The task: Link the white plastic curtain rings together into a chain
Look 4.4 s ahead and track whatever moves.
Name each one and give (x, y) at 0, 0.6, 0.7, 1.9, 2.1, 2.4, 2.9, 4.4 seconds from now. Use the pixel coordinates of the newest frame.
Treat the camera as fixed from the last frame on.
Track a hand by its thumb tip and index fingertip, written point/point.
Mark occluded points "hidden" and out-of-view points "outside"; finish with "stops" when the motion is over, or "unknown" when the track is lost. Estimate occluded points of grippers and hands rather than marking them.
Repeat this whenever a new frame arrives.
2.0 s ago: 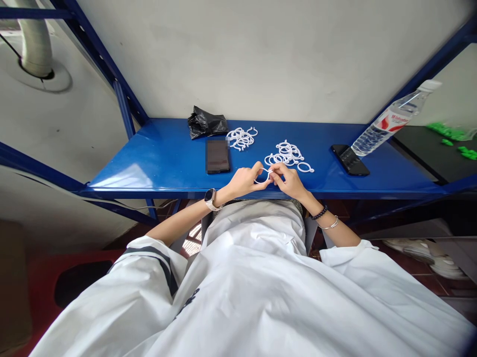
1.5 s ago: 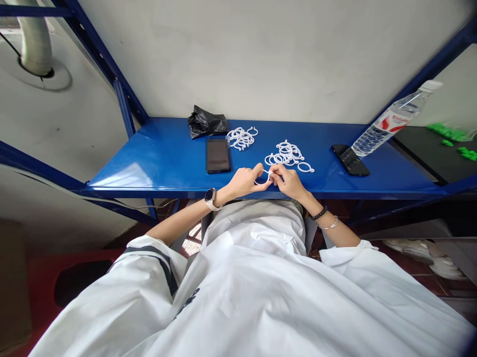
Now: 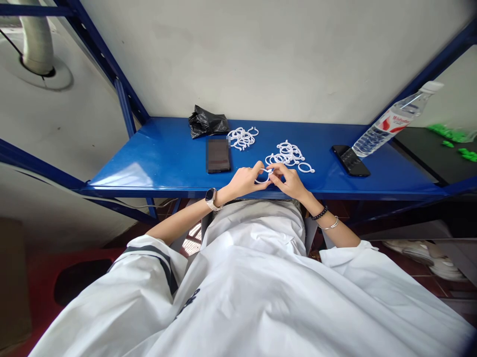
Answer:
right hand: (269, 176)/(266, 171) (267, 178)/(271, 176) (267, 179)/(271, 177) (267, 179)/(274, 181) (267, 178)/(274, 182) (266, 178)/(274, 180) (270, 177)/(271, 177) (269, 175)/(269, 177)

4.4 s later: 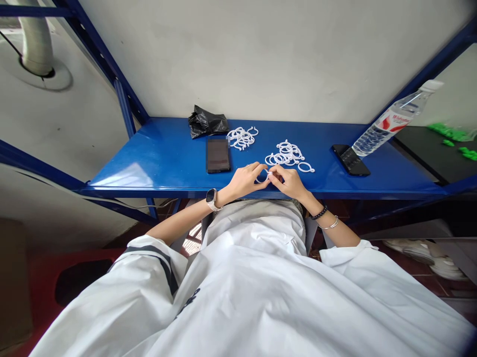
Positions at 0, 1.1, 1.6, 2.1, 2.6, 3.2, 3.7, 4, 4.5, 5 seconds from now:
left hand: (270, 178)/(266, 171) (266, 172)/(261, 177) (266, 176)/(260, 182) (266, 173)/(261, 178) (268, 170)/(260, 180) (270, 172)/(264, 176) (270, 174)/(266, 178) (269, 175)/(265, 179) (269, 173)/(268, 172) (266, 167)/(259, 177)

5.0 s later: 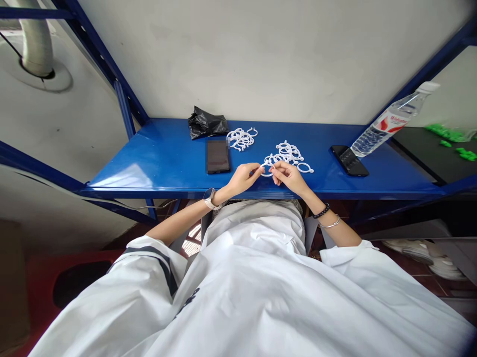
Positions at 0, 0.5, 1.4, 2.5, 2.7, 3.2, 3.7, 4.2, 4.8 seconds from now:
white plastic curtain ring: (267, 170) (267, 172) (266, 176) (265, 179) (265, 175) (268, 168) (266, 174) (266, 176) (268, 170)
left hand: (265, 167)/(259, 177) (264, 168)/(253, 180) (267, 171)/(255, 182) (268, 173)/(256, 184) (266, 170)/(255, 181) (265, 168)/(258, 175) (262, 171)/(260, 176) (257, 175)/(257, 177) (265, 168)/(261, 177)
right hand: (271, 170)/(271, 172) (271, 170)/(274, 176) (270, 172)/(275, 183) (269, 173)/(276, 185) (269, 174)/(272, 181) (275, 170)/(273, 174) (268, 178)/(273, 189) (267, 179)/(274, 190) (274, 169)/(270, 173)

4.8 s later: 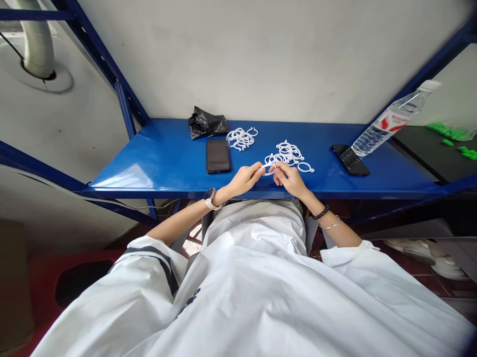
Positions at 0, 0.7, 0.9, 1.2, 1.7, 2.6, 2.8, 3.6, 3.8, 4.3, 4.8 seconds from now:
white plastic curtain ring: (268, 170) (268, 175) (269, 176) (268, 176) (266, 176) (266, 175) (265, 175) (267, 180) (267, 180) (264, 177) (263, 175)
left hand: (265, 168)/(261, 177) (269, 174)/(257, 186) (269, 175)/(258, 187) (271, 177)/(259, 189) (271, 179)/(268, 171) (266, 168)/(264, 178) (265, 168)/(261, 178) (269, 178)/(260, 184) (269, 178)/(260, 184) (265, 170)/(258, 180) (264, 167)/(257, 178)
right hand: (275, 169)/(270, 173) (272, 174)/(269, 180) (272, 175)/(268, 179) (271, 176)/(266, 178) (271, 180)/(265, 181) (272, 173)/(272, 179) (270, 175)/(271, 179) (270, 176)/(273, 183) (269, 177)/(273, 183) (267, 176)/(269, 178) (267, 176)/(269, 180)

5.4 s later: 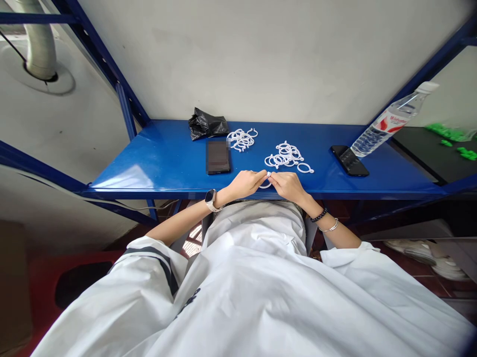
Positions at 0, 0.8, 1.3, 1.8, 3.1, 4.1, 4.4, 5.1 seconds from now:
left hand: (267, 177)/(260, 183) (266, 172)/(261, 179) (267, 174)/(259, 183) (267, 177)/(258, 185) (269, 180)/(265, 182) (269, 174)/(264, 170) (268, 171)/(260, 176) (265, 172)/(264, 173)
right hand: (269, 178)/(271, 183) (269, 177)/(268, 180) (271, 177)/(268, 179) (273, 177)/(273, 182) (270, 178)/(271, 184) (262, 181)/(265, 168) stops

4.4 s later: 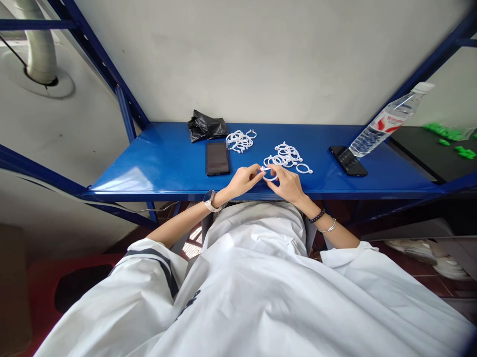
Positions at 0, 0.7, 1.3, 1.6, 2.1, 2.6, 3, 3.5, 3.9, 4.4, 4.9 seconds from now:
white plastic curtain ring: (270, 174) (264, 178) (262, 179) (262, 176) (263, 177) (266, 178) (266, 179) (268, 180) (270, 178) (266, 182) (265, 184)
left hand: (267, 172)/(259, 177) (264, 173)/(263, 174) (265, 177)/(265, 175) (270, 183)/(263, 169) (270, 183)/(261, 177) (272, 185)/(264, 177) (272, 185)/(264, 180) (272, 184)/(262, 184) (270, 181)/(260, 186) (268, 177)/(261, 184) (267, 179)/(259, 186)
right hand: (268, 178)/(265, 167) (268, 177)/(264, 170) (268, 176)/(267, 174) (271, 175)/(269, 172) (271, 177)/(266, 169) (264, 188)/(262, 168) (263, 185)/(262, 170) (265, 185)/(264, 176) (266, 183)/(268, 177) (269, 178)/(270, 183) (269, 179)/(269, 184)

